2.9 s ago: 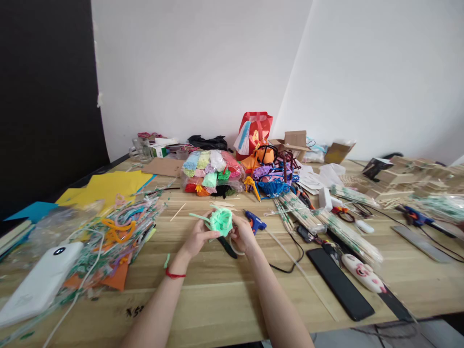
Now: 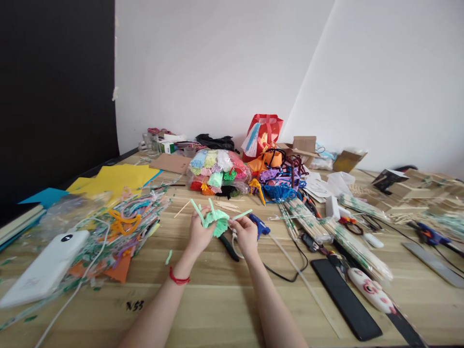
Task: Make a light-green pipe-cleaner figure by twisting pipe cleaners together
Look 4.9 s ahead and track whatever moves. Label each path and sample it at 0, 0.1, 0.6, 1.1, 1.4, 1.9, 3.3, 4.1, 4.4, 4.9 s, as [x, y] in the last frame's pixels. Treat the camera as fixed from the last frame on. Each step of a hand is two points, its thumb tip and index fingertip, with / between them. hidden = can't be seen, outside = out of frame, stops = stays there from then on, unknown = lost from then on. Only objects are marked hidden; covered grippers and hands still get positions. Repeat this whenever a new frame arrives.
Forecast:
light-green pipe-cleaner figure: [217, 221] [216, 221] [218, 222] [213, 217] [212, 217] [214, 220] [210, 217] [202, 215] [200, 214] [198, 214]
left hand: [216, 221]/[213, 211] [215, 221]/[212, 210] [215, 222]/[216, 213] [210, 217]/[211, 209] [210, 220]/[213, 211] [212, 222]/[215, 212] [206, 218]/[207, 209] [200, 215]/[199, 206] [197, 213]/[196, 207] [196, 215]/[192, 207]
right hand: [230, 219]/[232, 221] [229, 220]/[231, 221] [230, 225]/[229, 222] [233, 216]/[229, 216] [221, 228]/[223, 222] [226, 226]/[224, 232] [221, 226]/[218, 225] [219, 226]/[215, 236] [219, 228]/[214, 235] [237, 217]/[229, 232]

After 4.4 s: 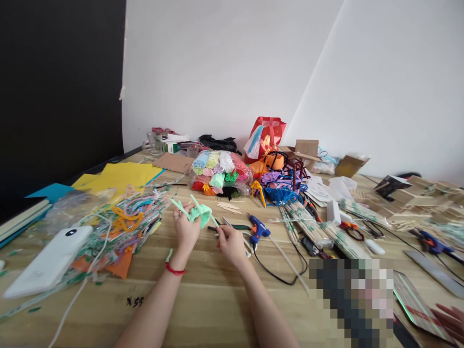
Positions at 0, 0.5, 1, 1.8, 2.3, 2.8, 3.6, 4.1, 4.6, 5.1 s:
light-green pipe-cleaner figure: [201, 214] [199, 214] [222, 234] [217, 231] [216, 234] [219, 235] [223, 241] stops
left hand: [198, 213]/[197, 206] [197, 215]/[194, 207] [221, 233]/[225, 220] [218, 234]/[222, 228] [217, 236]/[223, 229] unknown
right hand: [219, 228]/[214, 235] [237, 218]/[229, 233] [231, 221]/[227, 222] [229, 221]/[227, 223] [222, 231]/[221, 237] [224, 229]/[223, 236] [224, 227]/[223, 227] [244, 214]/[240, 214] [246, 214]/[241, 213] [223, 232]/[221, 226]

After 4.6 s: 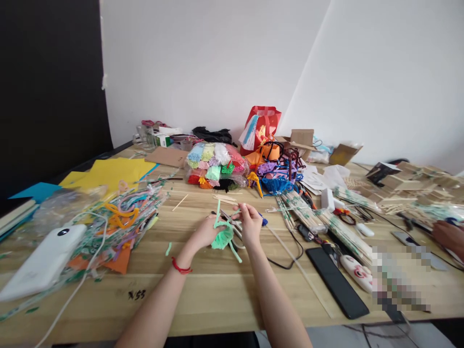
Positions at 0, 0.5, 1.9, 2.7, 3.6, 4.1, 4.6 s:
light-green pipe-cleaner figure: [223, 235] [220, 233] [220, 231] [216, 218] [224, 217] [215, 214] [218, 220]
left hand: [226, 227]/[229, 224] [221, 226]/[225, 224] [223, 221]/[223, 218] [214, 213]/[212, 212] [217, 210]/[219, 209] [218, 214]/[215, 196] [220, 217]/[220, 207]
right hand: [243, 206]/[238, 205] [221, 225]/[218, 219] [225, 217]/[224, 213] [227, 218]/[224, 207] [229, 212]/[227, 208] [222, 223]/[224, 209] unknown

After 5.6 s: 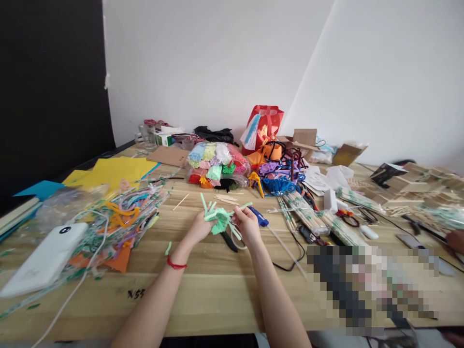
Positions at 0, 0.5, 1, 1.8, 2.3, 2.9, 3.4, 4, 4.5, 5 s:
light-green pipe-cleaner figure: [220, 220] [214, 216] [213, 211] [219, 217] [216, 213] [213, 210] [221, 223] stops
left hand: [220, 221]/[222, 210] [218, 217]/[220, 209] [220, 217]/[221, 212] [223, 219]/[222, 209] [222, 216]/[220, 207] [216, 212]/[213, 204] [224, 226]/[228, 211] [221, 228]/[225, 213] [224, 220]/[224, 214] [220, 217]/[221, 211]
right hand: [236, 208]/[237, 214] [227, 217]/[222, 215] [218, 219]/[212, 219] [226, 213]/[222, 223] [223, 212]/[220, 218] [227, 214]/[221, 219] [232, 210]/[229, 211] [242, 206]/[240, 206] [226, 218]/[227, 214] [226, 216]/[228, 216]

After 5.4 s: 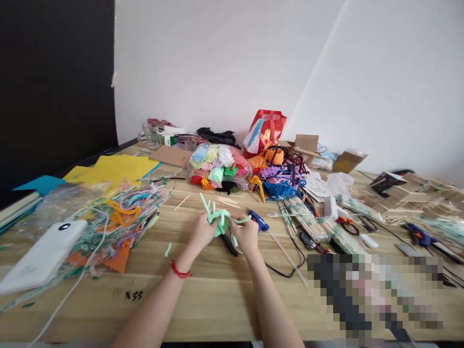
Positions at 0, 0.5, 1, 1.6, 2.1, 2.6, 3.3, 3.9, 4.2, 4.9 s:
right hand: [230, 218]/[229, 219] [231, 220]/[230, 217] [235, 220]/[226, 217] [238, 220]/[234, 208] [221, 226]/[223, 211] [225, 223]/[225, 218] [221, 223]/[220, 219] [225, 220]/[226, 216] unknown

